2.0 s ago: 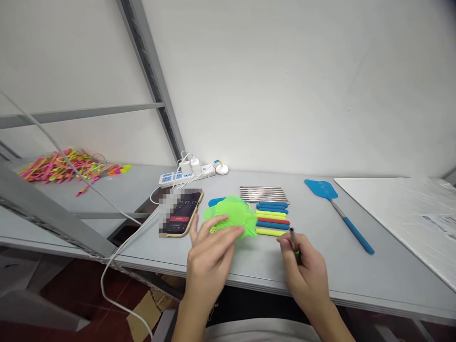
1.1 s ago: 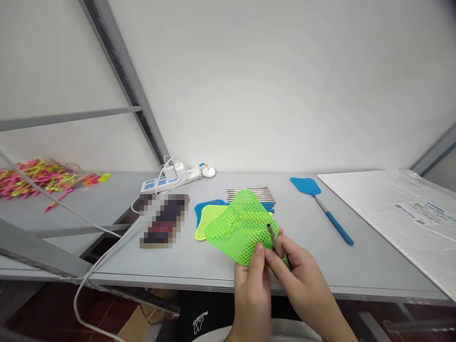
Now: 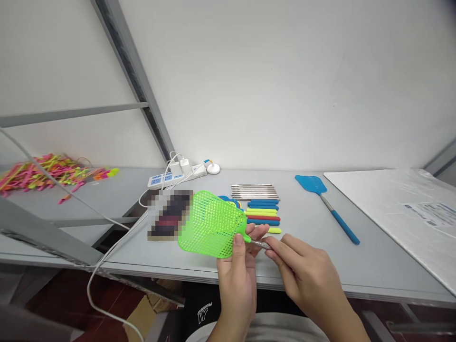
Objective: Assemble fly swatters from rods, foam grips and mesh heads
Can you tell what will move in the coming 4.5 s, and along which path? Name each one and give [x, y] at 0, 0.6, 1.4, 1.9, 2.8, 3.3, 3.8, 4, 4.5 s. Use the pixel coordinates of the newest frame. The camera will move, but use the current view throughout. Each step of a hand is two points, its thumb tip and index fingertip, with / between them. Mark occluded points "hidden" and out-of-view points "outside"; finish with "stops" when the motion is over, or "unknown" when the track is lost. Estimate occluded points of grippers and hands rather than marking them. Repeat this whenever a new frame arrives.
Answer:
green mesh swatter head: [212, 224] [203, 223] [175, 250] [214, 234] [109, 207] [148, 189] [135, 175] [129, 184] [150, 181]
telescopic rod with green grip: [278, 250] [271, 244] [275, 247] [288, 257] [261, 218] [300, 217] [280, 206] [272, 196] [271, 210]
left hand: [238, 233]/[250, 226] [230, 230]/[238, 222] [236, 249]/[240, 245] [262, 250]/[266, 244] [205, 208]/[214, 212] [233, 196]/[240, 197] [211, 183]/[221, 189] [199, 185]/[212, 186] [253, 197]/[266, 200]
right hand: [274, 254]/[264, 246] [260, 242]/[256, 247] [269, 252]/[264, 246] [265, 260]/[264, 260] [306, 223]/[300, 223] [321, 221]/[322, 220] [341, 217]/[338, 217] [404, 223]/outside [381, 222]/[358, 227]

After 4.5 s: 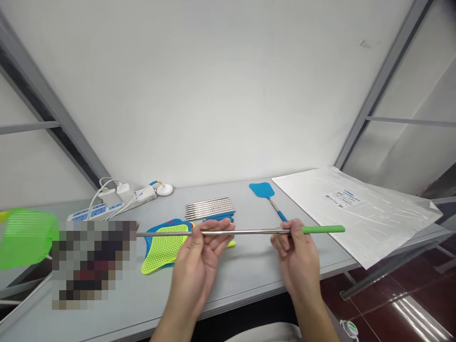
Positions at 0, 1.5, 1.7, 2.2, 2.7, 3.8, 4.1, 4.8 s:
green mesh swatter head: [27, 238] outside outside [79, 266] [153, 252] [243, 198] [242, 198] [247, 196]
telescopic rod with green grip: [214, 232] [177, 243] [201, 242] [238, 244] [237, 246] [267, 224] [266, 224] [272, 222]
left hand: [194, 222]/[210, 222] [175, 236]/[201, 233] [134, 236]/[168, 228] [112, 254]/[141, 239] [176, 242]/[203, 235] [205, 254]/[214, 248] [179, 258]/[187, 251] [183, 255]/[192, 253]
right hand: [299, 222]/[287, 229] [304, 220]/[292, 225] [313, 218]/[308, 229] [306, 222]/[307, 236] [261, 234]/[252, 240] [270, 227]/[273, 228] [269, 227]/[272, 232] [275, 223]/[282, 216]

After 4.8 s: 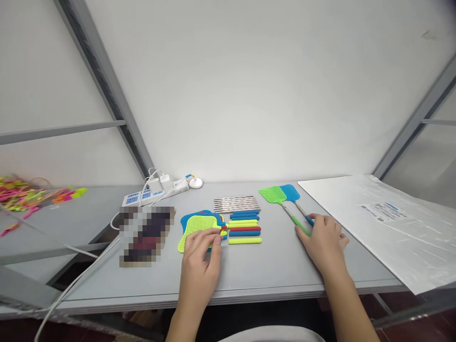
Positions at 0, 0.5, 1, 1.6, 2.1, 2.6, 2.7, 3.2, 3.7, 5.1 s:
yellow foam grip: [245, 240] [245, 240] [245, 240] [246, 249] [240, 259] [254, 251] [254, 251] [253, 255] [252, 257] [234, 266]
telescopic metal rod: hidden hidden [233, 200] [277, 176] [293, 246] [298, 240] [300, 243] [298, 244] [290, 244] [266, 262]
left hand: [219, 240]/[225, 240] [221, 240]/[228, 240] [238, 249]/[241, 247] [235, 257]/[240, 252] [238, 249]/[236, 241] [259, 255]/[255, 225] [260, 255]/[265, 237] [259, 259]/[264, 250] [258, 258]/[265, 251] [229, 253]/[233, 262]
right hand: [302, 225]/[310, 219] [293, 220]/[299, 213] [230, 197]/[230, 192] [267, 184]/[268, 179] [289, 245]/[291, 243] [304, 237]/[302, 238] [305, 239]/[303, 240] [300, 240]/[300, 241] [294, 237]/[293, 238] [254, 265]/[253, 263]

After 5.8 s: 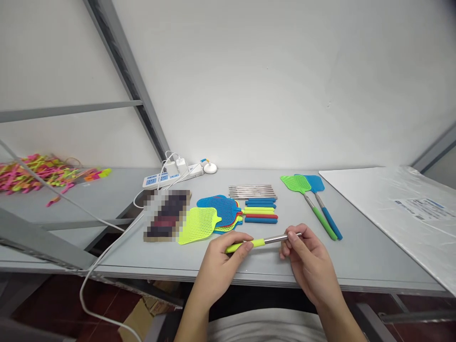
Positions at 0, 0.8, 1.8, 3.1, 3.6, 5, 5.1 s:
yellow mesh swatter head: [199, 224] [199, 224] [204, 212] [318, 209] [322, 212] [360, 234] [353, 234]
yellow foam grip: [245, 245] [224, 243] [170, 250] hidden hidden [266, 233] [266, 234]
telescopic metal rod: [278, 238] [241, 230] [188, 219] [271, 226] [272, 227] [293, 234] [290, 235]
left hand: [250, 243]/[253, 241] [226, 242]/[233, 240] [178, 240]/[182, 234] [258, 235]/[264, 226] [258, 237]/[264, 228] [270, 235]/[285, 234] [271, 236]/[285, 232]
right hand: [292, 234]/[290, 235] [281, 232]/[280, 223] [218, 220]/[202, 213] [319, 222]/[317, 242] [318, 226]/[317, 247] [313, 231]/[308, 252] [305, 228]/[303, 249]

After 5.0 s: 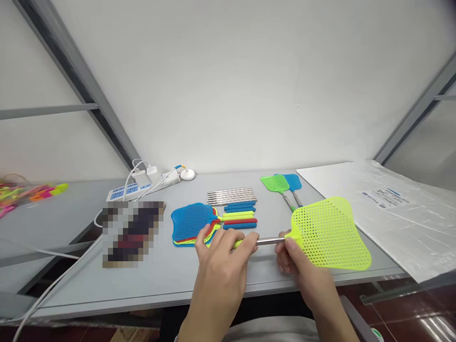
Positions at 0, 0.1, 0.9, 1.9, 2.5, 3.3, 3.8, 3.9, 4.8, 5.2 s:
yellow mesh swatter head: [329, 234] [323, 235] [302, 244] [298, 236] [293, 238] [315, 250] [319, 235] [319, 235] [355, 247] [353, 240]
yellow foam grip: [239, 244] [239, 245] [201, 256] [187, 285] [184, 291] [183, 274] [153, 278] [154, 277] [173, 276] [171, 277]
telescopic metal rod: [266, 241] [264, 242] [239, 251] [236, 262] [233, 265] [240, 261] [235, 255] [235, 254] [260, 258] [260, 256]
left hand: [243, 246]/[259, 242] [245, 246]/[259, 240] [253, 242]/[250, 263] [243, 251]/[248, 274] [252, 251]/[256, 273] [242, 249]/[241, 275] [234, 244]/[235, 266] [234, 242]/[235, 264] [243, 251]/[235, 280] [240, 250]/[232, 279]
right hand: [286, 236]/[283, 258] [279, 234]/[279, 255] [254, 240]/[257, 260] [277, 241]/[263, 257] [267, 246]/[267, 272] [271, 242]/[275, 263] [302, 231]/[283, 246] [302, 231]/[284, 242] [276, 243]/[283, 271] [284, 240]/[293, 266]

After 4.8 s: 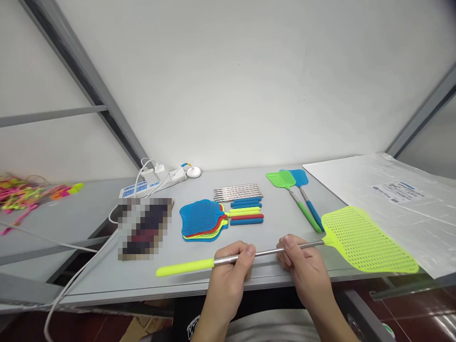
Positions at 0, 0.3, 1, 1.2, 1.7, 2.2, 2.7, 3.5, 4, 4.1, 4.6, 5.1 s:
yellow mesh swatter head: [366, 240] [364, 233] [381, 223] [390, 219] [413, 225] hidden hidden [416, 214] [436, 234] [440, 232] outside outside
yellow foam grip: [185, 268] [183, 269] [140, 272] [167, 275] [176, 271] [142, 275] [182, 271] [137, 291] [107, 278] [105, 277] [135, 272] [131, 255]
telescopic metal rod: [268, 252] [268, 250] [261, 244] [278, 244] [288, 245] [288, 242] [318, 242] [292, 245] [291, 247] [292, 246] [300, 241] [297, 241]
left hand: [251, 244]/[244, 272] [248, 244]/[241, 271] [210, 241]/[206, 273] [226, 240]/[228, 271] [233, 238]/[232, 271] [199, 241]/[196, 274] [231, 237]/[231, 269] [246, 242]/[245, 270] [218, 242]/[214, 276] [214, 241]/[209, 274] [241, 235]/[245, 265] [257, 230]/[252, 260]
right hand: [284, 237]/[291, 265] [292, 234]/[301, 260] [324, 217]/[326, 244] [279, 231]/[287, 250] [266, 235]/[279, 257] [302, 225]/[321, 247] [277, 229]/[285, 250] [249, 240]/[262, 265] [288, 229]/[298, 255] [297, 226]/[311, 253] [275, 229]/[285, 252] [268, 227]/[274, 255]

